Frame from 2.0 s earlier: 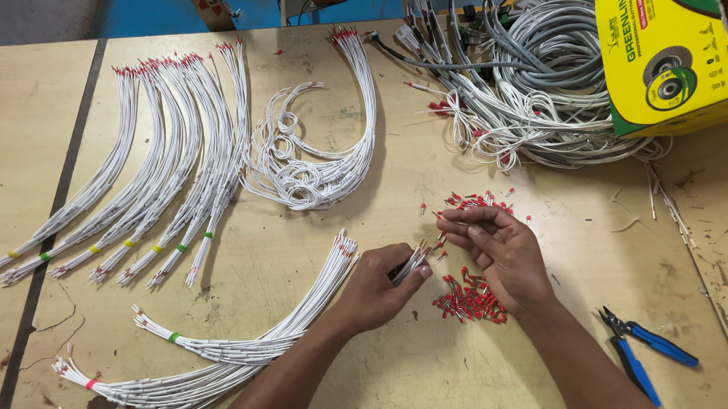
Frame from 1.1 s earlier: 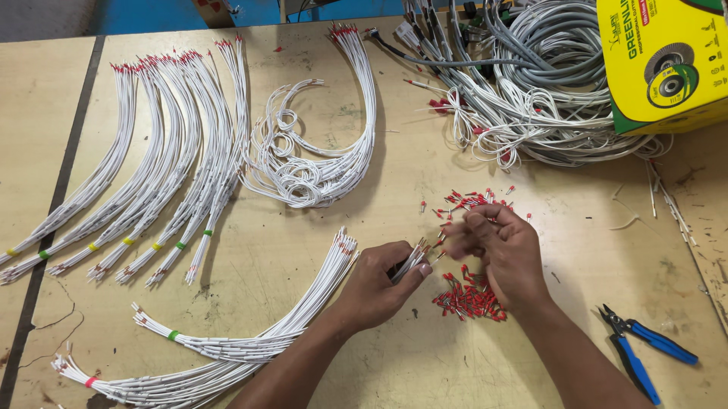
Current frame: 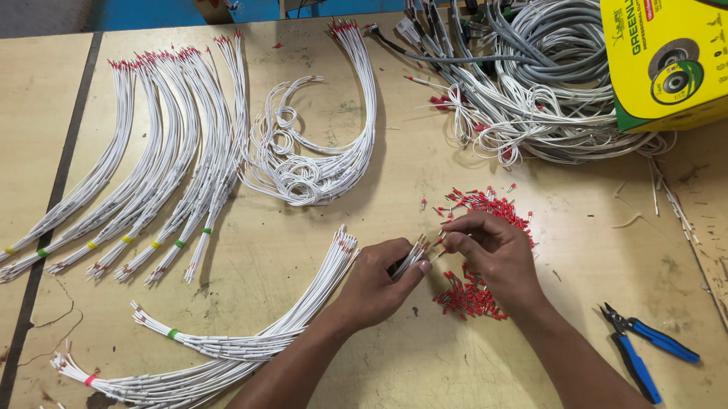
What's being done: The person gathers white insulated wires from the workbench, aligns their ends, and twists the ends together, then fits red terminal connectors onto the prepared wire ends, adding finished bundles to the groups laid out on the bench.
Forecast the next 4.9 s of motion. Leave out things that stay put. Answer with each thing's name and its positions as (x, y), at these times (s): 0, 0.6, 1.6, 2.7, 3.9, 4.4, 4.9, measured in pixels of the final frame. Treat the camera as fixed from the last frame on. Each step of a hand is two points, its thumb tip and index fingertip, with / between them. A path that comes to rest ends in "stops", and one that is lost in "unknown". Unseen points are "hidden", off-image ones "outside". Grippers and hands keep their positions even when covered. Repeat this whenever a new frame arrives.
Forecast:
left hand: (427, 265)/(403, 274) (425, 261)/(405, 272) (424, 260)/(404, 269) (424, 263)/(405, 270) (422, 257)/(417, 254) (421, 266)/(419, 262) (417, 266)/(412, 262)
right hand: (453, 238)/(449, 233) (450, 237)/(446, 231) (451, 237)/(445, 233) (443, 249)/(437, 240) (442, 258)/(447, 246) (447, 262)/(451, 254) (448, 241)/(440, 234)

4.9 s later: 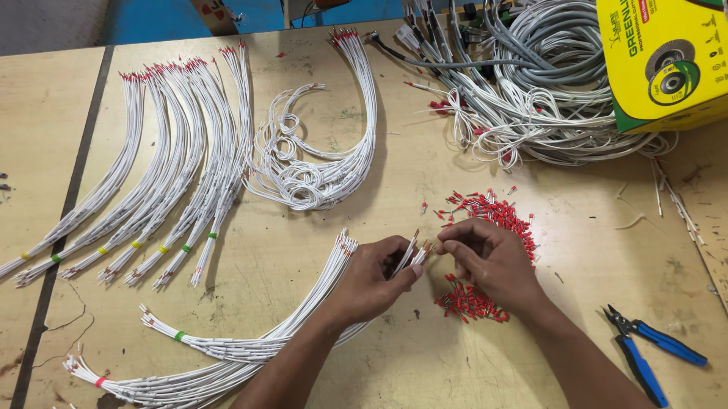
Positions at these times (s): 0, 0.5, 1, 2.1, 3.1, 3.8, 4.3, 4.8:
right hand: (449, 244)/(442, 238) (449, 241)/(444, 238) (449, 242)/(446, 240) (441, 252)/(436, 249) (456, 285)/(456, 274) (455, 272)/(461, 264) (457, 244)/(448, 233) (454, 244)/(447, 237)

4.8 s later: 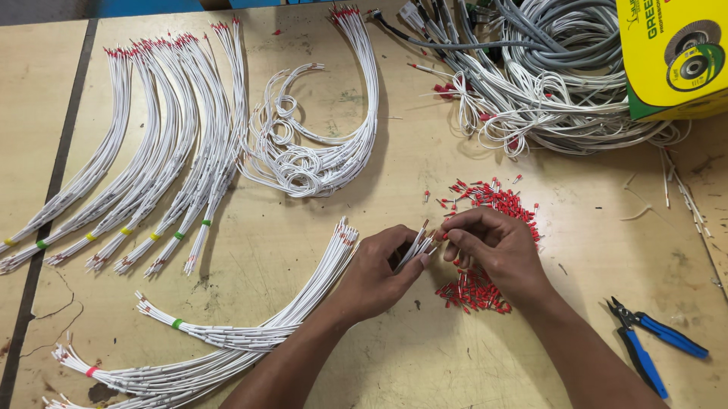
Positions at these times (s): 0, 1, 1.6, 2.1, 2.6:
right hand: (455, 234)/(448, 227) (454, 236)/(453, 230) (461, 272)/(467, 261) (459, 240)/(462, 233) (457, 231)/(448, 225)

